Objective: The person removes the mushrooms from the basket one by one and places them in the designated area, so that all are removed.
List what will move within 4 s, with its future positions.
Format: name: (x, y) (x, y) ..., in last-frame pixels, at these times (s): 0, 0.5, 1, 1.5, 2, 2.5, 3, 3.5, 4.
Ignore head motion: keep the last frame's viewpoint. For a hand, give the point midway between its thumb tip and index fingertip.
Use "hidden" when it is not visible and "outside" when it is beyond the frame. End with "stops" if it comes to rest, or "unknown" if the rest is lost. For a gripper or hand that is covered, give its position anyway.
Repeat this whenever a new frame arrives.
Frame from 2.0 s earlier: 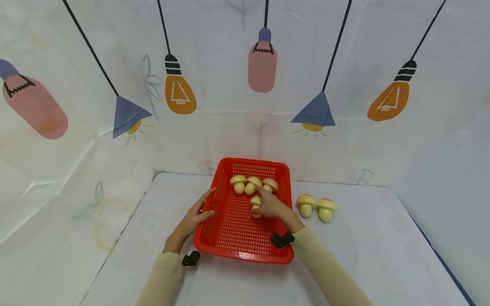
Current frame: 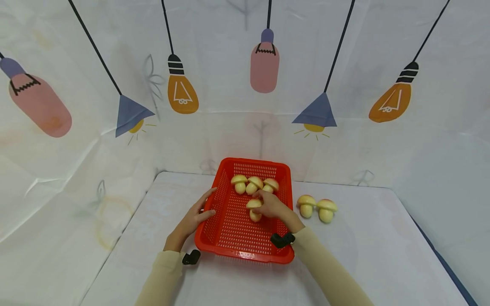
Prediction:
yellow toy mushroom: (255, 209) (255, 209) (254, 208) (254, 207) (256, 200) (262, 193) (276, 187) (290, 186) (304, 186)
right hand: (253, 206) (254, 207) (253, 205) (253, 203) (256, 196) (261, 189) (276, 183) (292, 182) (306, 183)

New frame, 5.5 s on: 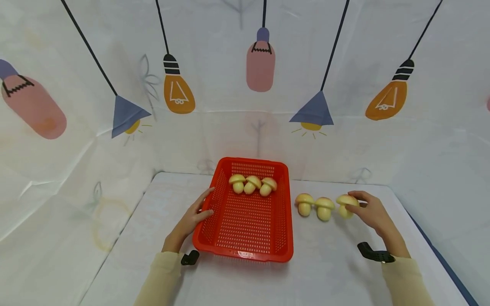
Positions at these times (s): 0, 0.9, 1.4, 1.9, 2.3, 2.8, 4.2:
right hand: (350, 202) (351, 210) (350, 211) (350, 210) (351, 210) (351, 209) (341, 190)

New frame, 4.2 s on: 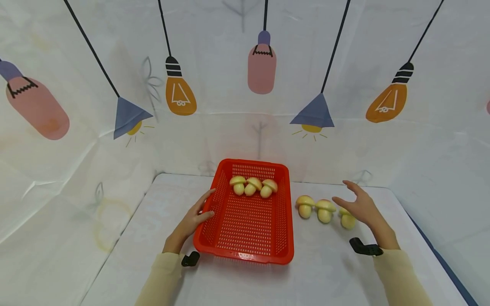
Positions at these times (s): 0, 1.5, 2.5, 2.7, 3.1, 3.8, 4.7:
yellow toy mushroom: (268, 188) (268, 188) (264, 187) (263, 193) (260, 201) (254, 205) (250, 208)
right hand: (342, 192) (270, 175) (257, 182) (257, 182) (254, 189) (250, 201) (246, 206)

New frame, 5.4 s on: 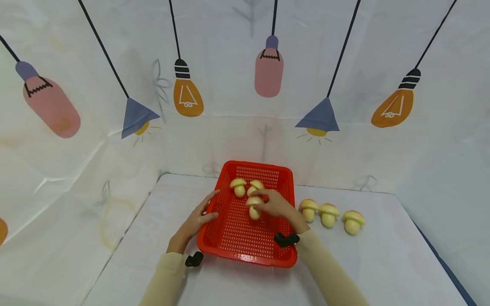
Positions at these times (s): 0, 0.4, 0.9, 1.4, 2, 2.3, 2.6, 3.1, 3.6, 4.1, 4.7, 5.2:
yellow toy mushroom: (255, 207) (258, 203) (273, 195) (305, 197) (355, 210) (375, 219) (381, 228) (380, 233) (375, 230) (371, 228) stops
right hand: (252, 204) (256, 199) (273, 190) (308, 193) (362, 207) (381, 216) (389, 224) (389, 229) (383, 225) (381, 221) stops

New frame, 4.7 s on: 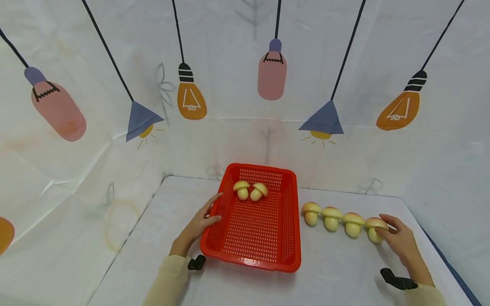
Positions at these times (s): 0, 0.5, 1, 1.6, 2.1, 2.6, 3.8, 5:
yellow toy mushroom: (375, 229) (376, 230) (377, 229) (368, 219) (345, 223) (324, 232) (313, 236) (319, 231)
right hand: (384, 223) (383, 224) (384, 223) (375, 216) (349, 219) (327, 228) (317, 232) (305, 205)

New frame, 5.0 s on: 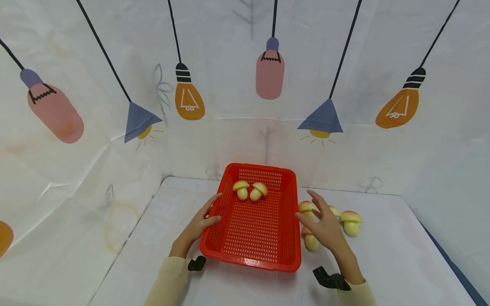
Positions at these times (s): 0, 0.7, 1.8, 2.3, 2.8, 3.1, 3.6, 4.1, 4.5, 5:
right hand: (304, 204) (266, 181) (261, 183) (259, 187) (259, 188) (259, 190) (256, 195) (254, 199) (253, 197) (253, 195)

